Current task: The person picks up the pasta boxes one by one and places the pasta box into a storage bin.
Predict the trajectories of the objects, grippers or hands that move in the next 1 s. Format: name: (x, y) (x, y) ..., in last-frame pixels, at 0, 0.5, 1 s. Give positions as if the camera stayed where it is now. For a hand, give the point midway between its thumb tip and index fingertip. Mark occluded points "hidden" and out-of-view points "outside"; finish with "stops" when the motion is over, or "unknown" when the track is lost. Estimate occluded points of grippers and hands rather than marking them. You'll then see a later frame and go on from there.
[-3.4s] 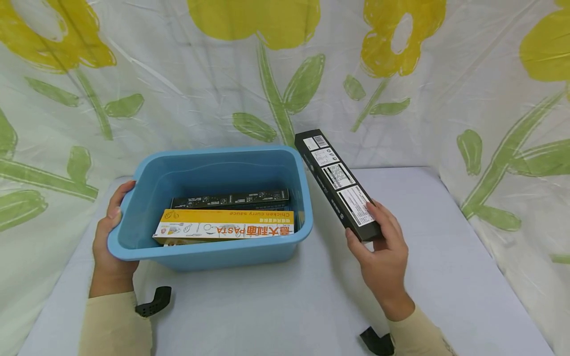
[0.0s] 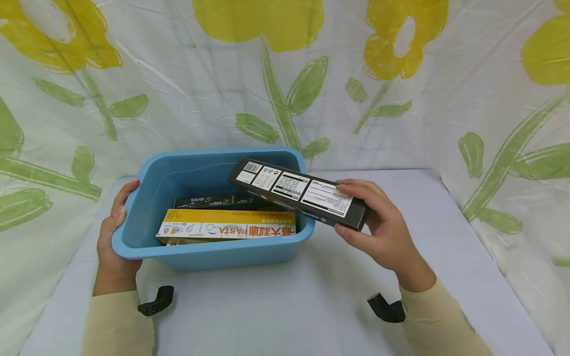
black pasta box with white labels: (297, 193) (287, 196) (278, 188)
right hand: (336, 210) (315, 200) (309, 183)

